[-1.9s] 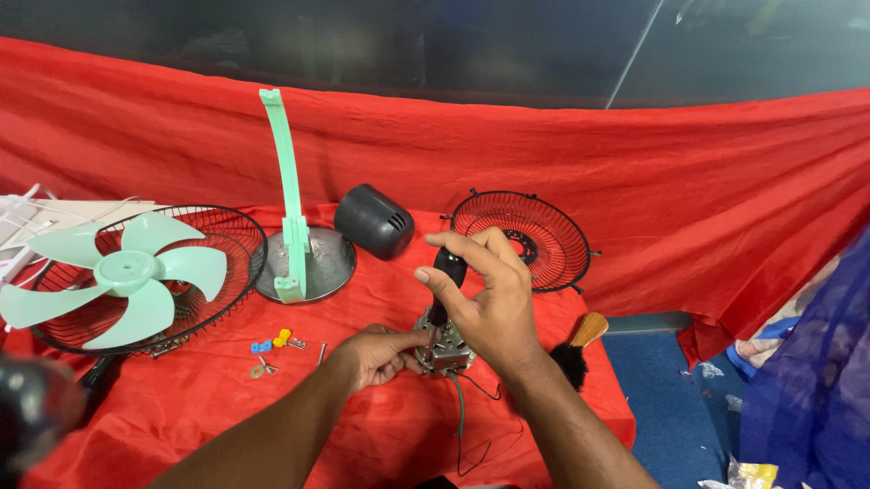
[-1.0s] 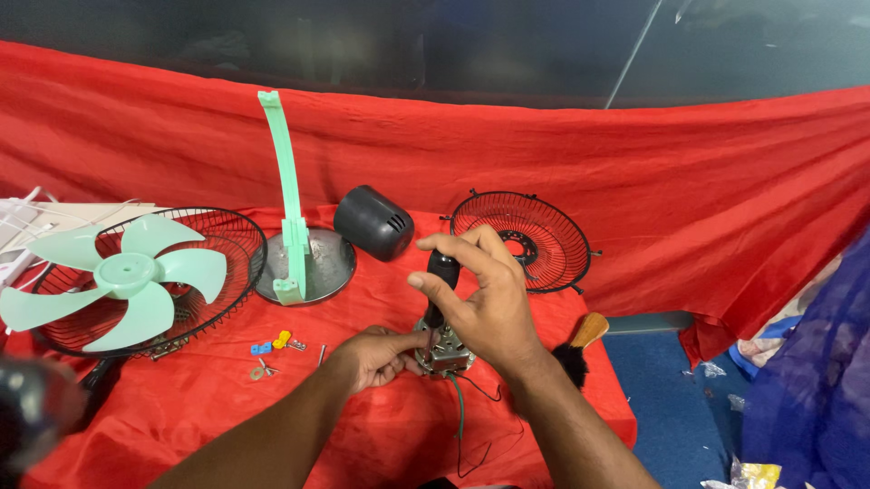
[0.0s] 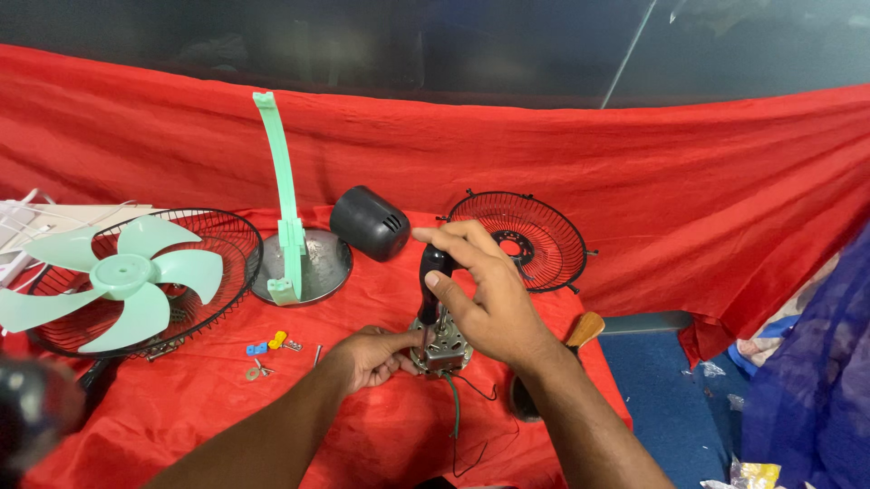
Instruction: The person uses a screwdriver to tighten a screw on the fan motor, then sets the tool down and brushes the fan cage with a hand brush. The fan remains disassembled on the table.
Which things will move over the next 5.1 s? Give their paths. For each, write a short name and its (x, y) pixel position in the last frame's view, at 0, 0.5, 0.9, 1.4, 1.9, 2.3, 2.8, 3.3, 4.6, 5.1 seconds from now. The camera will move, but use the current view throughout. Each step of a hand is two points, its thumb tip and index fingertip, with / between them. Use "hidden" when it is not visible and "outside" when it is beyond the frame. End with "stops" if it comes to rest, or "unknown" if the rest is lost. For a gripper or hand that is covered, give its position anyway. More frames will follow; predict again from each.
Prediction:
right hand: (431, 283)/(416, 237) (416, 282)/(420, 243) (428, 276)/(424, 234) (416, 278)/(424, 246) (425, 290)/(421, 248) (436, 289)/(429, 239) (419, 292)/(428, 252) (441, 294)/(420, 239) stops

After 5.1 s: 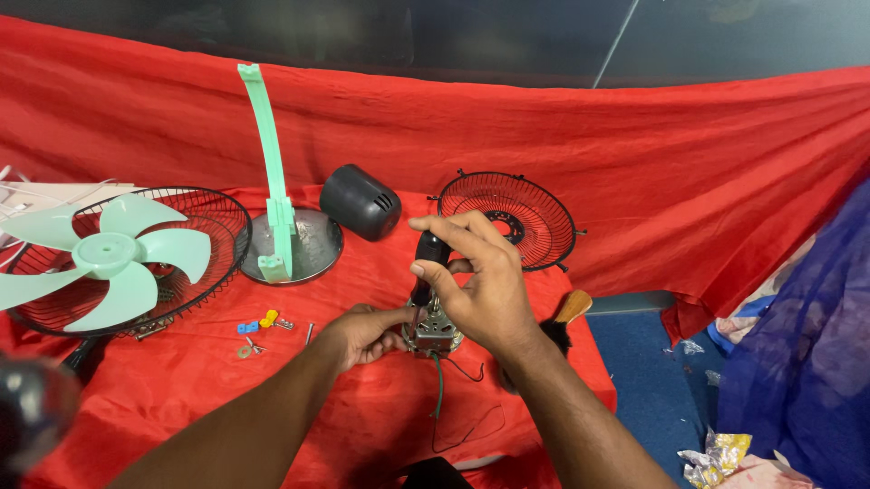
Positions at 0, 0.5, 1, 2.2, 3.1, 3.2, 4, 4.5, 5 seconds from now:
left hand: (420, 310)/(408, 335) (431, 313)/(418, 331) (432, 311)/(422, 328) (432, 307)/(424, 330) (413, 310)/(421, 323) (413, 309)/(422, 323) (409, 313)/(421, 324) (421, 313)/(420, 328) (432, 314)/(417, 331)
right hand: (414, 265)/(413, 220) (434, 273)/(405, 221) (421, 281)/(409, 244) (422, 275)/(418, 238) (414, 268)/(418, 230) (414, 265)/(417, 228) (401, 278)/(395, 232) (402, 263)/(404, 216) (415, 259)/(418, 210)

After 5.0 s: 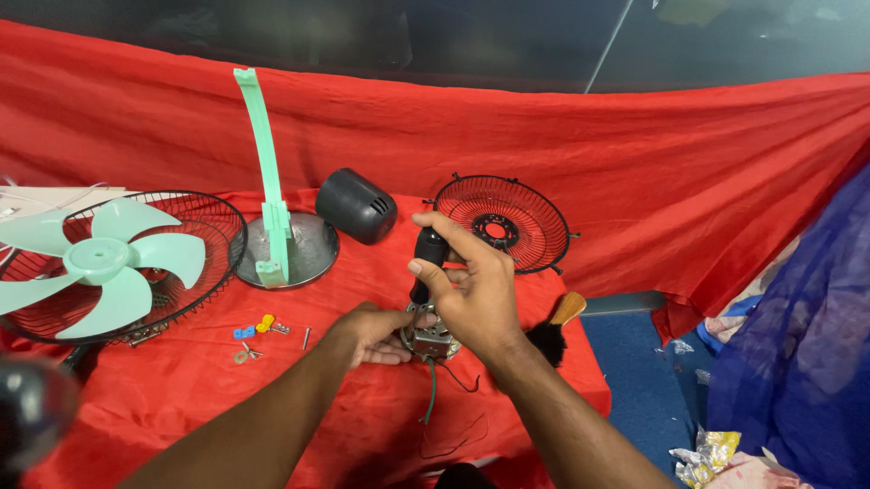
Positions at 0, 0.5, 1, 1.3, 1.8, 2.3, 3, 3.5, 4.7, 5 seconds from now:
black-handled screwdriver: (426, 268) (481, 265) (509, 279) (509, 290) (509, 279) (525, 266) (460, 341) (464, 343) stops
metal fan motor with wires: (431, 334) (421, 334) (425, 340) (428, 350) (419, 337) (416, 333) (417, 337) (417, 337) (395, 299) (405, 317)
left hand: (431, 318)/(415, 334) (413, 311)/(399, 317) (414, 334)/(410, 321) (416, 345)/(418, 325) (407, 324)/(411, 326) (408, 333)/(395, 335) (410, 354)/(390, 337) (418, 333)/(404, 343) (393, 285)/(390, 285) (399, 304)/(390, 310)
right hand: (415, 264)/(419, 216) (485, 245)/(502, 203) (514, 252)/(534, 210) (515, 261)/(533, 221) (514, 254)/(529, 211) (524, 263)/(551, 241) (462, 376)/(459, 343) (462, 377)/(460, 345) (469, 381)/(460, 356) (468, 380)/(463, 353)

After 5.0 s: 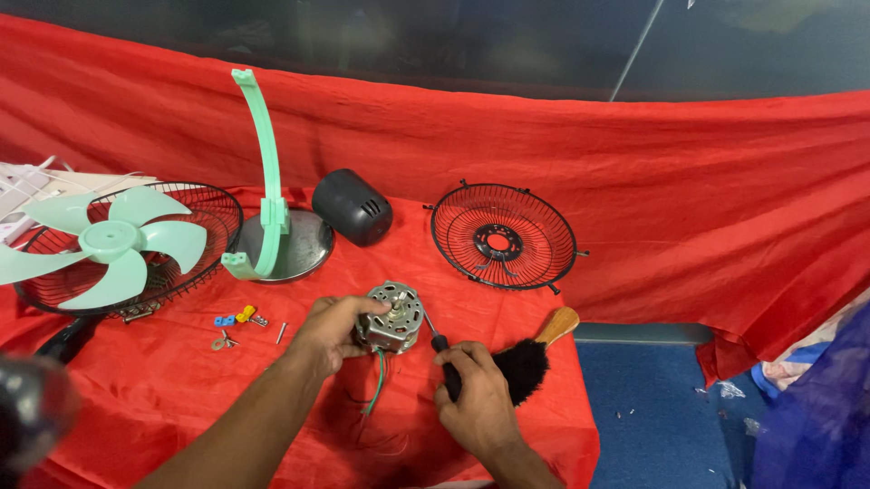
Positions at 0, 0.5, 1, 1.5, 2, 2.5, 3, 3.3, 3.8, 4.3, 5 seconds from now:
small black wire fan cage with clips: (503, 236) (503, 236) (503, 236) (503, 236) (503, 236) (503, 236) (503, 236) (503, 236) (501, 238) (481, 228) (436, 220)
small curved metal bracket: hidden hidden hidden hidden hidden hidden (495, 248) (476, 234) (410, 260) (410, 260) hidden
left hand: (383, 303)/(378, 309) (384, 312)/(383, 307) (398, 335)/(395, 303) (398, 358)/(392, 300) (397, 360)/(383, 308) (390, 363)/(388, 309) (386, 363)/(385, 310) (385, 365)/(385, 310) (366, 354)/(373, 309) (411, 224)/(381, 230) (392, 230)/(393, 211)
right hand: (444, 389)/(442, 360) (445, 395)/(440, 364) (444, 395)/(438, 365) (443, 372)/(440, 353) (436, 375)/(432, 340) (483, 271)/(492, 255) (499, 276)/(496, 260) (482, 259)/(481, 250) (474, 289)/(479, 250) (475, 276)/(479, 260) (564, 353)/(542, 328)

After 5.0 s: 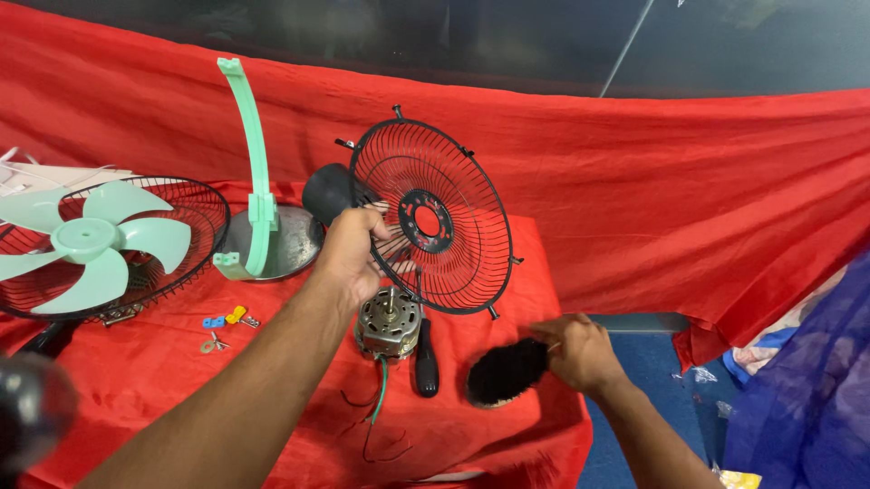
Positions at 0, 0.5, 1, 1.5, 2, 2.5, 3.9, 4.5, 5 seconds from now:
small black wire fan cage with clips: (430, 217) (418, 211) (437, 219) (447, 212) (459, 219) (462, 226) (467, 230) (455, 215) (419, 211)
wooden hand brush with black bristles: (523, 364) (525, 344) (519, 246) (444, 237) (446, 215) (442, 205) (503, 213) (491, 229) (446, 270)
left hand: (383, 228)/(383, 208) (371, 220)/(374, 201) (396, 220)/(397, 196) (405, 178)/(416, 184) (402, 177)/(432, 188) (415, 190)/(424, 200) (419, 236)/(416, 225) (404, 229)/(414, 217) (370, 219)/(373, 207)
right hand: (554, 345)/(533, 322) (570, 348)/(566, 335) (536, 295)/(548, 262) (476, 299)/(469, 240) (462, 252)/(468, 209) (451, 252)/(462, 211) (507, 249)/(523, 209) (509, 268)/(518, 230) (487, 307)/(476, 267)

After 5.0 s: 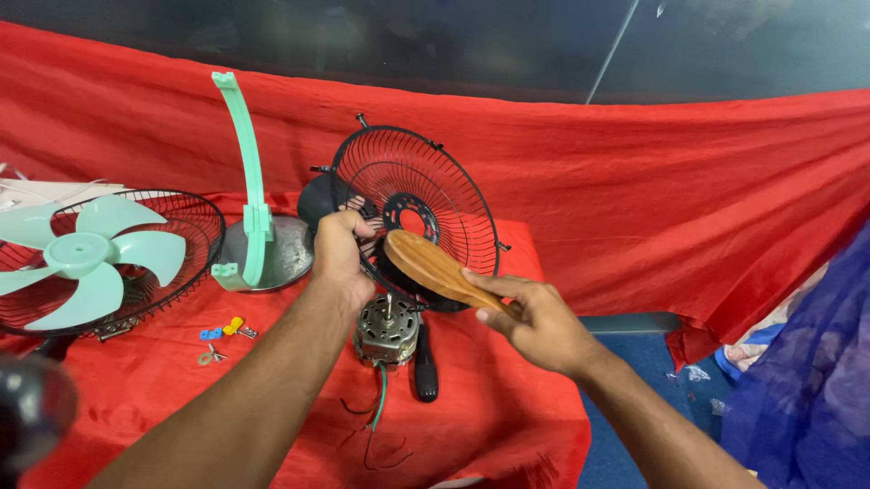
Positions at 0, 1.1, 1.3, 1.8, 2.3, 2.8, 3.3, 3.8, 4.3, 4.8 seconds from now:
small black wire fan cage with clips: (413, 217) (457, 185) (448, 192) (439, 207) (462, 200) (453, 182) (412, 169) (442, 213) (448, 186) (393, 161)
wooden hand brush with black bristles: (440, 274) (430, 263) (478, 290) (430, 289) (446, 196) (447, 202) (475, 255) (538, 215) (524, 263) (441, 225)
left hand: (365, 226)/(368, 215) (375, 160)/(390, 167) (367, 159)/(391, 167) (366, 172)/(384, 179) (414, 186)/(421, 190) (411, 161)/(424, 163) (342, 124)/(373, 136) (356, 151)/(384, 175) (378, 210)/(427, 164) (383, 199)/(372, 168)
right hand: (482, 311)/(469, 272) (469, 309)/(462, 271) (521, 313)/(514, 283) (470, 324)/(462, 288) (457, 216)/(439, 220) (458, 236)/(451, 218) (513, 289)/(511, 249) (516, 262)/(528, 259) (474, 275)/(488, 280) (458, 265)/(460, 256)

